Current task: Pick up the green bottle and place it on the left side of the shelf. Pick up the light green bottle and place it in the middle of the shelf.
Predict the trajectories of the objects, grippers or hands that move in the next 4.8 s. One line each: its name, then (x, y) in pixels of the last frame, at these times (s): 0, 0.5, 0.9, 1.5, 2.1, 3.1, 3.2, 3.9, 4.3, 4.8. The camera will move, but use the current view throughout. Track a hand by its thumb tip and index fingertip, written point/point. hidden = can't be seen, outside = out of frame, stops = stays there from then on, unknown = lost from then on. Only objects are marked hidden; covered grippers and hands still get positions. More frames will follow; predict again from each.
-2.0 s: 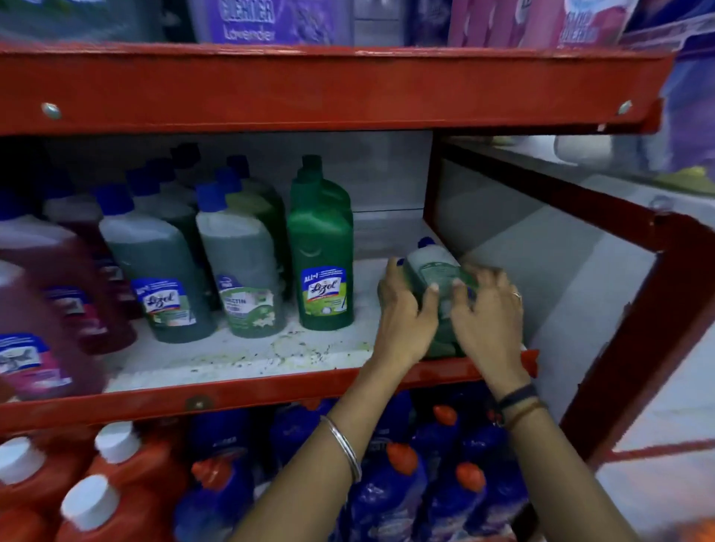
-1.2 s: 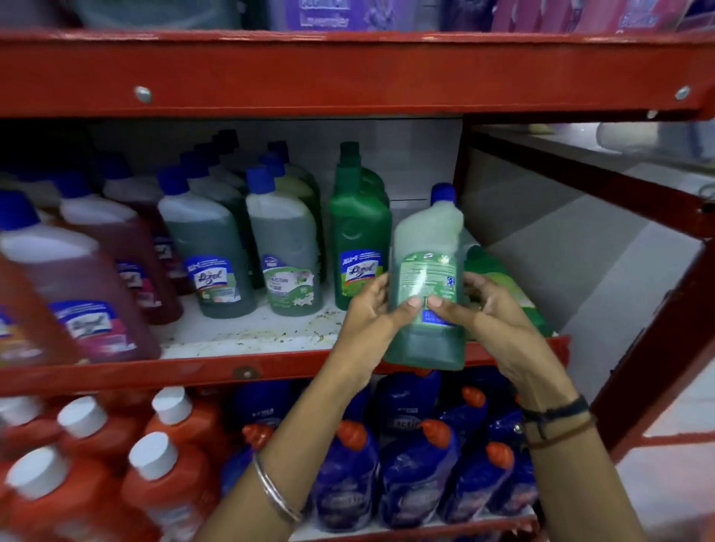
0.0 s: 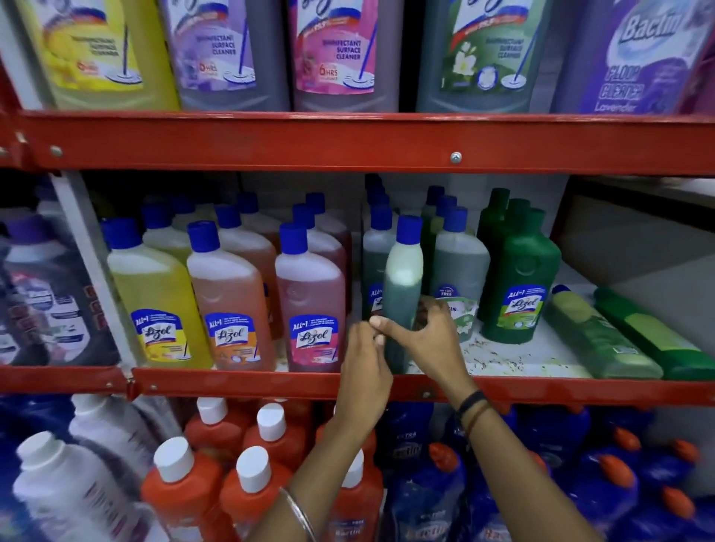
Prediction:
light green Bactin bottle with blue cap: (601, 335) (601, 335) (601, 335) (605, 325) (636, 337) (480, 291) (481, 296) (463, 296) stops
left hand: (381, 337)/(384, 336) (394, 359)/(363, 314) (422, 338)/(401, 299) (599, 342)/(585, 346) (621, 357)/(620, 355) (478, 350)/(455, 325) (470, 354)/(463, 332) (457, 346)/(430, 304) (578, 327)/(574, 299) (670, 342)/(619, 338)
right hand: (372, 320)/(400, 299) (398, 313)/(397, 295) (428, 314)/(427, 305) (638, 340)/(644, 346) (618, 322)/(606, 328) (447, 308)/(472, 292) (459, 306)/(473, 288) (481, 297)/(484, 282) (580, 297)/(575, 291) (657, 337)/(666, 349)

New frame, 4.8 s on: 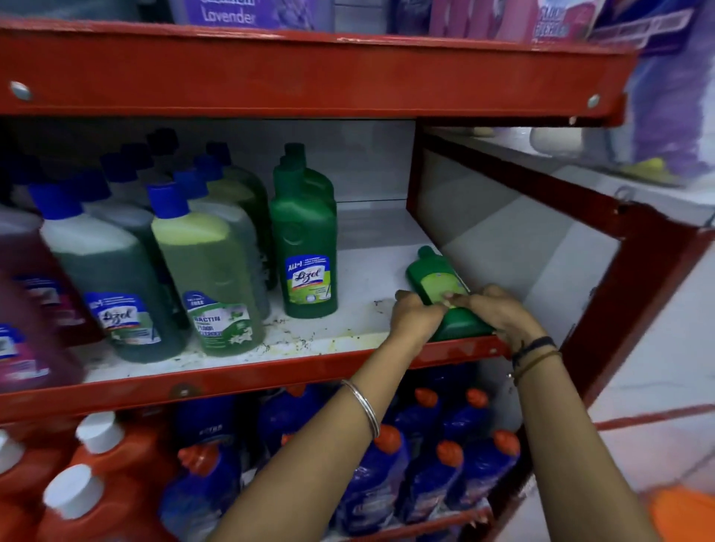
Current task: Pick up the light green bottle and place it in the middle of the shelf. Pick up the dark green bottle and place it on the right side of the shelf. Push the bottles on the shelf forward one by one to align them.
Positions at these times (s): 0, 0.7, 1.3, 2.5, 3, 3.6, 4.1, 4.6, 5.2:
green Lizol bottle with blue cap: (112, 282) (112, 282) (112, 282) (112, 282) (112, 282) (112, 282) (112, 282) (99, 289) (92, 299)
light green Bactin bottle with blue cap: (208, 277) (208, 277) (208, 277) (208, 277) (206, 277) (206, 290) stops
dark green Lizol bottle with green cap: (446, 294) (319, 261) (301, 270) (312, 280) (307, 284) stops
left hand: (448, 301)/(415, 300) (301, 321)/(284, 277) (311, 344)/(284, 313) (290, 372)/(268, 288) (135, 336)/(165, 290) (101, 344)/(151, 287) (51, 330)/(57, 302) outside/(45, 290) outside/(31, 325)
right hand: (442, 296)/(454, 308) (313, 319)/(333, 267) (266, 297)/(299, 279) (336, 289)/(322, 294) (193, 337)/(240, 287) (218, 310)/(252, 283) (60, 389)/(125, 328) (56, 301)/(138, 283) (52, 345)/(138, 313)

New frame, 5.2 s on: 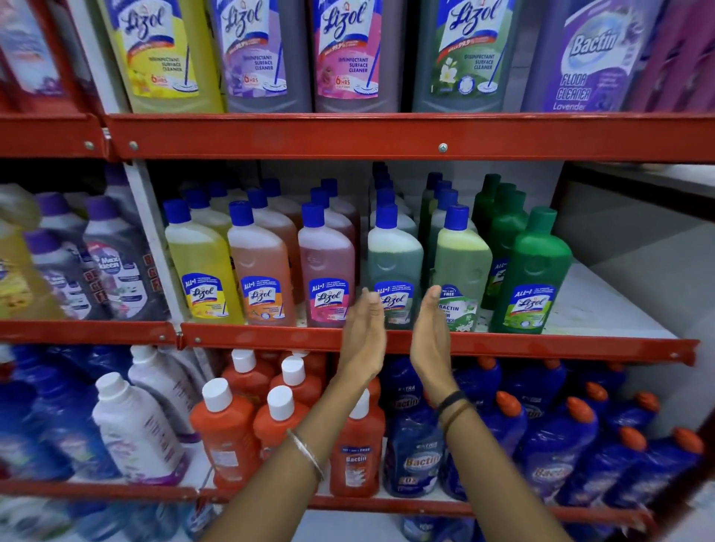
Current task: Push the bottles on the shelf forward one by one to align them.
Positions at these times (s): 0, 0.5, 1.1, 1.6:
left hand: (370, 291)/(364, 283) (307, 299)/(297, 271) (229, 290)/(228, 277) (171, 288)/(176, 277)
right hand: (432, 288)/(425, 283) (345, 308)/(354, 278) (259, 305)/(284, 286) (207, 309)/(227, 284)

